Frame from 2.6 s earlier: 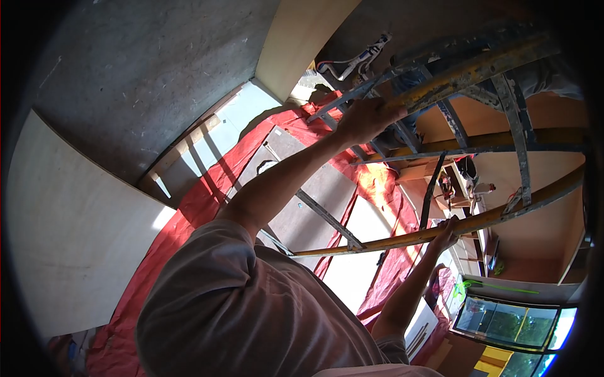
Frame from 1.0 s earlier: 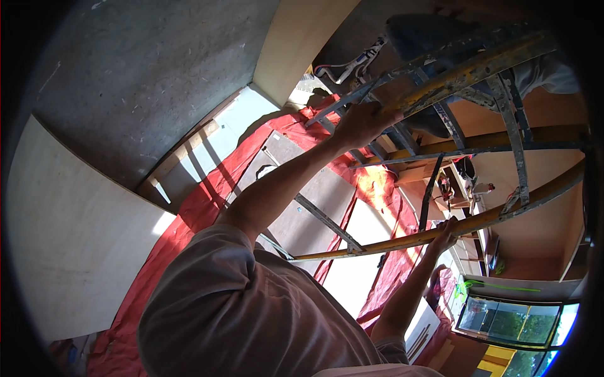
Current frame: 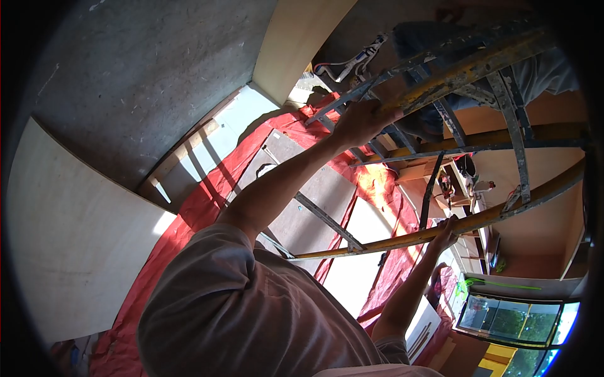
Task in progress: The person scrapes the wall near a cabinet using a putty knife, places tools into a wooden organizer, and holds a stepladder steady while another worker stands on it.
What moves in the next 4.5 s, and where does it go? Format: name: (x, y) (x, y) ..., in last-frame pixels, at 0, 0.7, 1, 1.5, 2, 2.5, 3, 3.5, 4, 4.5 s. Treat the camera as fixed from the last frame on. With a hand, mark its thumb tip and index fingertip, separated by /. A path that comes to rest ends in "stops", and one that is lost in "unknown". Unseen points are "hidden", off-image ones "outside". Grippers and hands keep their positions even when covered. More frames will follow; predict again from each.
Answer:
left hand: (400, 114)/(383, 121) (395, 110)/(381, 121) (395, 110)/(381, 121) (397, 111)/(382, 122) (393, 111)/(380, 121) (398, 111)/(381, 123) (397, 112)/(380, 121) (398, 113)/(381, 123) (392, 111)/(378, 121) (387, 103)/(378, 120)

